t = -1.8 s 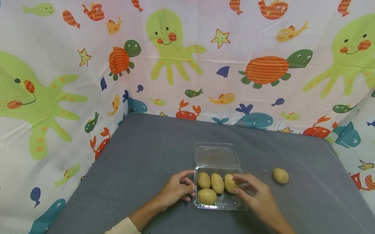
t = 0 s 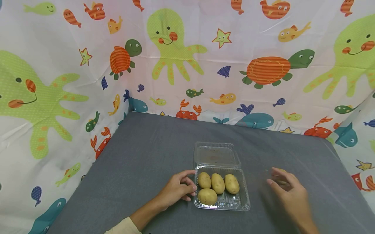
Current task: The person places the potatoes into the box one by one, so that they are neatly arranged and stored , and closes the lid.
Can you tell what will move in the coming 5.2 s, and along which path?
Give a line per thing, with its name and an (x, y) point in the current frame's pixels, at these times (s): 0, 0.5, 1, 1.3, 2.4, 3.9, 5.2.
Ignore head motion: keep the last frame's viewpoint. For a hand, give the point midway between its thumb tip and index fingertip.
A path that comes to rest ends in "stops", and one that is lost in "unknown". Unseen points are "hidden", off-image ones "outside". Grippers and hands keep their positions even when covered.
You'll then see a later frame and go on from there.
yellow potato: (281, 176) (281, 176) (281, 176) (281, 176) (281, 176) (279, 177) (268, 177)
right hand: (269, 173) (280, 172) (285, 173) (285, 172) (281, 172) (278, 174) (266, 174)

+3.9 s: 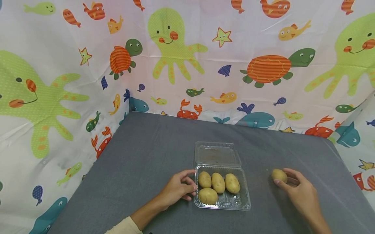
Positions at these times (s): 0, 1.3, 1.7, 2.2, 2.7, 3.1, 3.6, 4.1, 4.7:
yellow potato: (279, 176) (268, 176) (265, 177) (261, 179) (256, 181) (253, 183) (249, 186) (246, 188) (240, 191)
right hand: (279, 173) (267, 174) (264, 176) (260, 177) (257, 180) (254, 182) (249, 183) (246, 186) (239, 188)

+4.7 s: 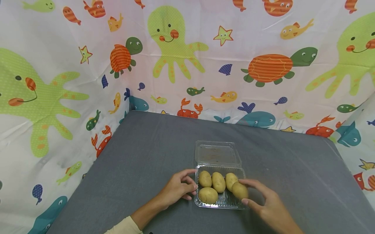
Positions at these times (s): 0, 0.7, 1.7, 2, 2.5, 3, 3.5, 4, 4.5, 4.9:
yellow potato: (240, 191) (234, 195) (232, 197) stops
right hand: (239, 188) (232, 193) (230, 195) (230, 195) (230, 195) (231, 194) (237, 189) (244, 179) (245, 171) (245, 169)

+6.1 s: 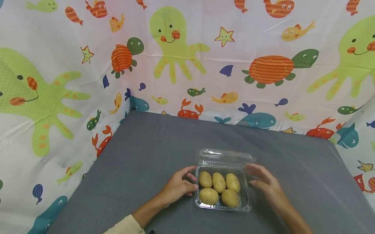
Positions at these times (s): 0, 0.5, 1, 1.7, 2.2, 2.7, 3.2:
clear plastic box with hinged lid: (224, 179) (224, 186) (224, 186) (223, 187) (223, 187) (222, 187) hidden
left hand: (199, 175) (199, 175) (199, 175) (198, 176) (199, 179) (199, 184) unknown
right hand: (249, 171) (254, 170) (253, 172) (250, 183) (250, 188) (249, 191) unknown

